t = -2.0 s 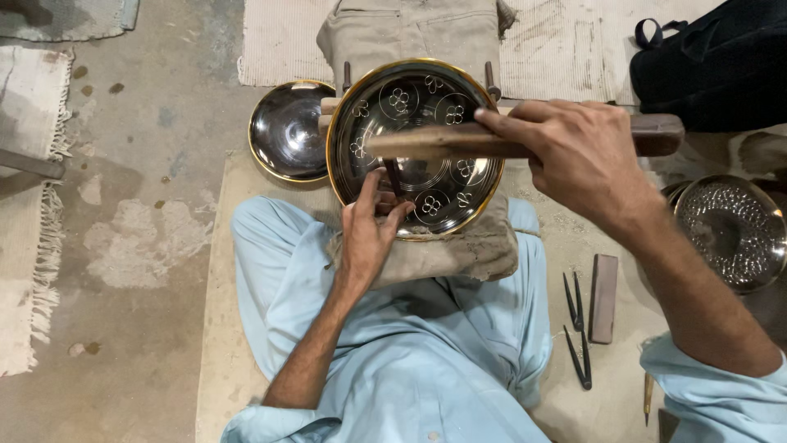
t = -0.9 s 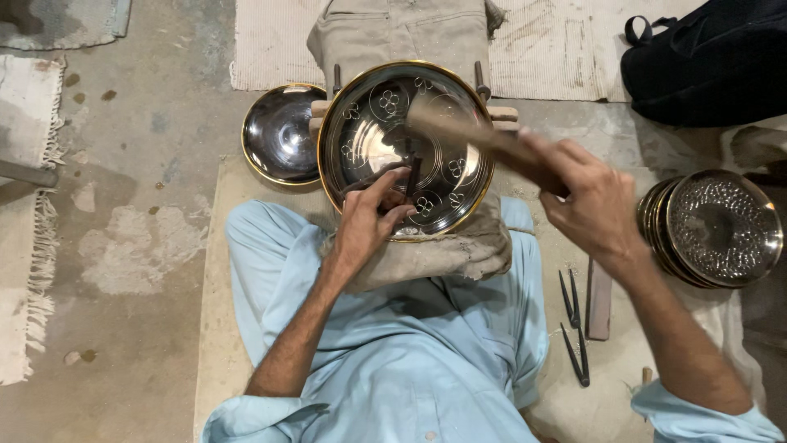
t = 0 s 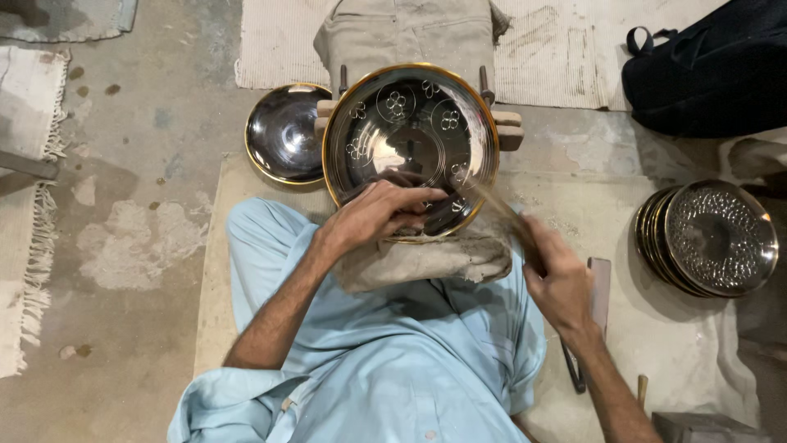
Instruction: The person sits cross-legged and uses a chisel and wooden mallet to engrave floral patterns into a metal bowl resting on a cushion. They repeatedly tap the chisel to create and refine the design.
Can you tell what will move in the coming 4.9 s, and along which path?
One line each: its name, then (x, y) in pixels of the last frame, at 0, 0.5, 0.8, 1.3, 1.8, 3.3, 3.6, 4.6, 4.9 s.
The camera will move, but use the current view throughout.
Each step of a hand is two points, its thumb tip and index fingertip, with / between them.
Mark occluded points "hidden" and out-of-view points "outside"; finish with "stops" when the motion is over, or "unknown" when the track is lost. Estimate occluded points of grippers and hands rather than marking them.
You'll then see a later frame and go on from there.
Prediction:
long wooden mallet: (510, 221) (498, 169) (475, 118) (497, 138) (506, 146) (519, 195) (542, 238) (524, 196) (539, 167)
small dark chisel: (437, 206) (383, 181) (386, 177) (387, 173) (391, 175) (431, 199) (435, 210) (428, 194) (407, 184)
left hand: (421, 224)/(444, 190) (398, 202)/(377, 164) (397, 201)/(379, 166) (396, 202)/(378, 163) (397, 202)/(383, 165) (410, 216)/(438, 186) (406, 217)/(441, 193) (390, 215)/(426, 180) (406, 207)/(414, 170)
right hand: (529, 263)/(528, 217) (528, 205)/(527, 159) (521, 154)/(505, 104) (515, 146)/(479, 115) (520, 156)/(478, 126) (538, 245)/(542, 195) (524, 266)/(536, 236) (526, 231)/(541, 194) (523, 217)/(538, 180)

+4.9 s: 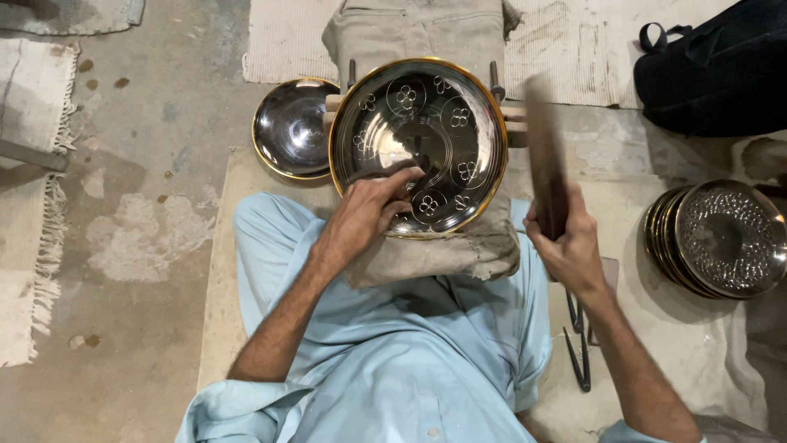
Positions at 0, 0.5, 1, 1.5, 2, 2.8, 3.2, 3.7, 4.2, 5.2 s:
long wooden mallet: (547, 166) (518, 160) (512, 142) (495, 136) (480, 117) (551, 217) (508, 196) (495, 171) (517, 114) (503, 149)
small dark chisel: (412, 182) (396, 171) (384, 174) (366, 181) (401, 170) (436, 196) (431, 185) (416, 175) (405, 169) (383, 176)
left hand: (411, 205)/(419, 169) (398, 200)/(391, 161) (390, 200)/(374, 160) (389, 199)/(366, 166) (410, 194)/(399, 155) (411, 208)/(444, 183) (413, 204)/(436, 172) (411, 197)/(414, 159) (402, 195)/(401, 157) (396, 194)/(375, 158)
right hand: (529, 217)/(546, 179) (540, 181)/(508, 144) (523, 159)/(474, 123) (503, 137)/(455, 122) (528, 169)/(512, 100) (537, 237)/(552, 200) (538, 220)/(530, 187) (546, 207)/(520, 161) (535, 164)/(538, 109) (534, 165)/(498, 125)

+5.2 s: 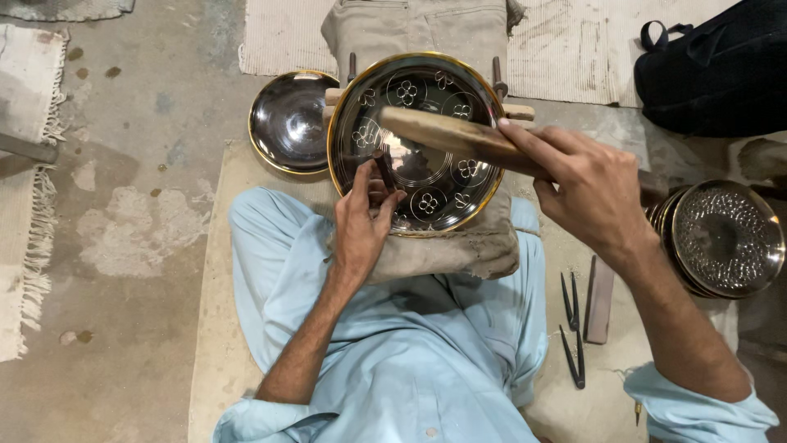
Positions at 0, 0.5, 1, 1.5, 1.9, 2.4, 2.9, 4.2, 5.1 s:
long wooden mallet: (510, 150) (485, 123) (500, 128) (522, 147) (513, 109) (523, 125) (518, 166) (525, 93) (543, 181)
small dark chisel: (386, 175) (387, 173) (395, 166) (402, 167) (412, 169) (417, 171) (424, 173) (353, 180) (444, 188)
left hand: (399, 193)/(378, 156) (403, 192)/(383, 159) (407, 192)/(389, 156) (410, 192)/(401, 157) (411, 196)/(407, 157) (412, 197)/(413, 156) (415, 202)/(419, 162) (375, 193)/(351, 146) (428, 209)/(453, 175)
right hand: (540, 167)/(506, 126) (518, 138)/(482, 95) (527, 140)/(497, 99) (543, 165)/(509, 126) (532, 178)/(533, 113) (554, 179)/(559, 121) (550, 195)/(529, 149) (501, 138)/(524, 109) (539, 227)/(565, 186)

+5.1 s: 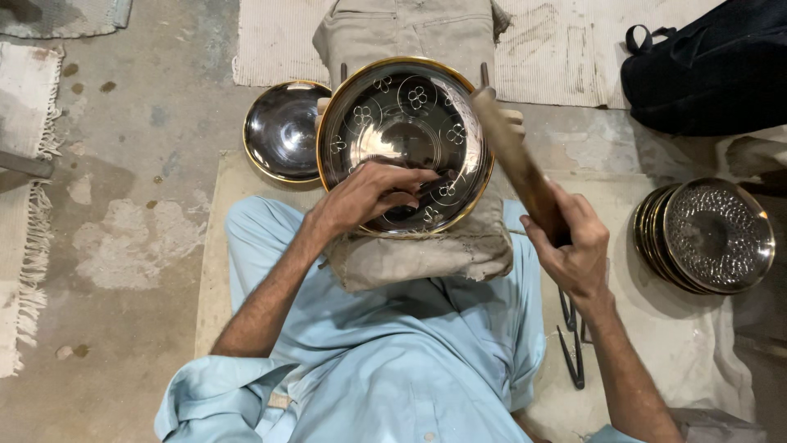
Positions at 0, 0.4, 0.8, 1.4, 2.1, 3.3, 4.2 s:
long wooden mallet: (526, 175) (510, 197) (532, 170) (514, 155) (497, 155) (535, 213) (503, 203)
small dark chisel: (430, 185) (429, 185) (420, 177) (389, 171) (410, 169) (441, 186) (437, 186)
left hand: (416, 206)/(439, 172) (414, 207)/(442, 175) (409, 197)/(423, 163) (397, 190)/(385, 154) (405, 195)/(408, 157) (420, 201)/(449, 179) (418, 197)/(445, 174)
right hand: (525, 220)/(548, 179) (536, 227)/(539, 186) (535, 211)/(545, 158) (539, 165)/(495, 127) (532, 186)/(520, 138) (523, 242)/(546, 224) (523, 232)/(528, 219)

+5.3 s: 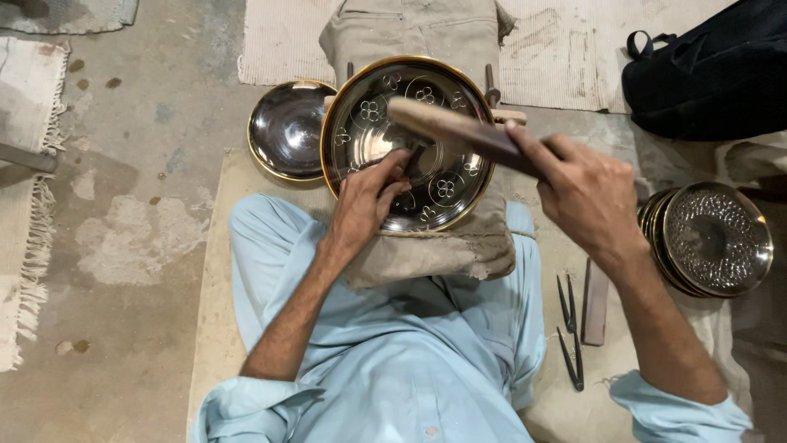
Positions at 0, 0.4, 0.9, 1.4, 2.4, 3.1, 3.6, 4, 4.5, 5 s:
long wooden mallet: (498, 145) (472, 96) (459, 101) (478, 108) (481, 122) (495, 127) (503, 141) (484, 110) (516, 144) (544, 185)
small dark chisel: (412, 164) (396, 160) (390, 160) (389, 163) (380, 166) (384, 164) (395, 165) (406, 160) (423, 167) (441, 182)
left hand: (403, 184)/(406, 148) (400, 182)/(389, 147) (399, 181)/(380, 146) (399, 185)/(380, 150) (398, 181)/(375, 151) (401, 181)/(379, 151) (403, 184)/(391, 152) (408, 187)/(399, 148) (415, 192)/(425, 155) (424, 205)/(446, 172)
right hand: (547, 175)/(521, 134) (519, 147)/(507, 81) (511, 133)/(483, 79) (513, 127)/(486, 78) (498, 126)/(447, 93) (507, 131)/(456, 105) (528, 145)/(481, 112) (532, 153)/(519, 97) (548, 189)/(545, 145) (541, 213)/(553, 189)

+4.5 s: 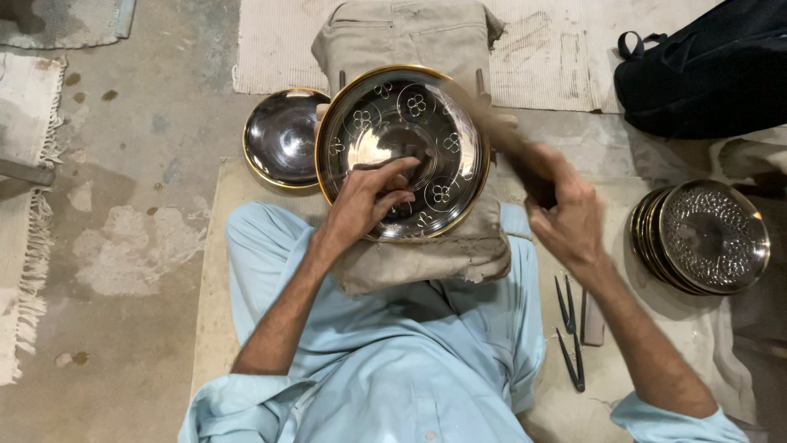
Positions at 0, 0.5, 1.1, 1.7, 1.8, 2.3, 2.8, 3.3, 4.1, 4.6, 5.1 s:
long wooden mallet: (507, 145) (536, 185) (512, 164) (534, 125) (579, 131) (523, 130) (511, 171) (516, 172) (517, 129) (519, 133) (505, 126)
small dark chisel: (416, 170) (434, 184) (406, 163) (413, 168) (416, 168) (417, 177) (418, 175) (417, 176) (384, 181) stops
left hand: (408, 195)/(417, 157) (417, 207)/(438, 174) (403, 189)/(410, 145) (414, 201)/(409, 151) (416, 200)/(412, 154) (415, 201)/(421, 162) (414, 200)/(423, 162) (415, 200)/(424, 161) (402, 196)/(386, 174) (408, 200)/(385, 178) (403, 197)/(381, 168)
right hand: (539, 189)/(535, 145) (534, 213)/(544, 188) (502, 208)/(517, 187) (496, 175)/(512, 156) (492, 190)/(507, 183) (529, 188)/(551, 138) (546, 207)/(529, 160) (544, 195)/(522, 156) (502, 133)/(462, 118) (514, 133)/(466, 119) (507, 127)/(469, 103)

